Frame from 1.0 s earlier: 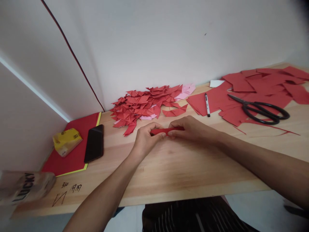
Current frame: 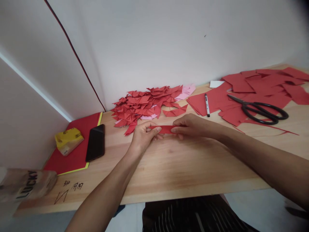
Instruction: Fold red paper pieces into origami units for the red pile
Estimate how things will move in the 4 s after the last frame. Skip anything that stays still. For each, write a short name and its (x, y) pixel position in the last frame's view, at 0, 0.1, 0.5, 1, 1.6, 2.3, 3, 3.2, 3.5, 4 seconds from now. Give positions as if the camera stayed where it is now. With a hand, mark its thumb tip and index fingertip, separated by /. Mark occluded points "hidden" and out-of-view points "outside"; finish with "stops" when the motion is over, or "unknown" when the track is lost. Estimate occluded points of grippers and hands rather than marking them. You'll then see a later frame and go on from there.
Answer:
folded red paper strip: (166, 130) (165, 129) (166, 132) (168, 135) (167, 134) (167, 133) (165, 123) stops
left hand: (165, 127)/(159, 129) (162, 125)/(159, 129) (165, 130)/(163, 130) (166, 131)/(166, 134) (164, 131)/(164, 133) (167, 138)/(166, 140) (157, 126)/(161, 132) (156, 127)/(161, 131) stops
right hand: (173, 130)/(182, 138) (174, 130)/(181, 137) (173, 132)/(176, 137) (170, 131)/(176, 138) (170, 129)/(180, 135) (171, 135)/(177, 138) (175, 119)/(172, 112) (173, 120)/(172, 119) (172, 124)/(171, 122) (172, 123)/(170, 126)

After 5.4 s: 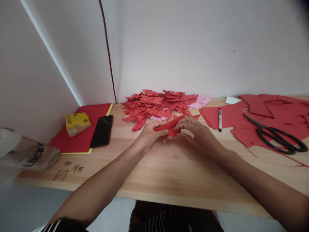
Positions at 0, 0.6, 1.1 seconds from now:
folded red paper strip: (170, 126) (171, 131) (174, 133)
left hand: (171, 131)/(171, 126) (164, 134)/(177, 128) (173, 135)/(178, 136)

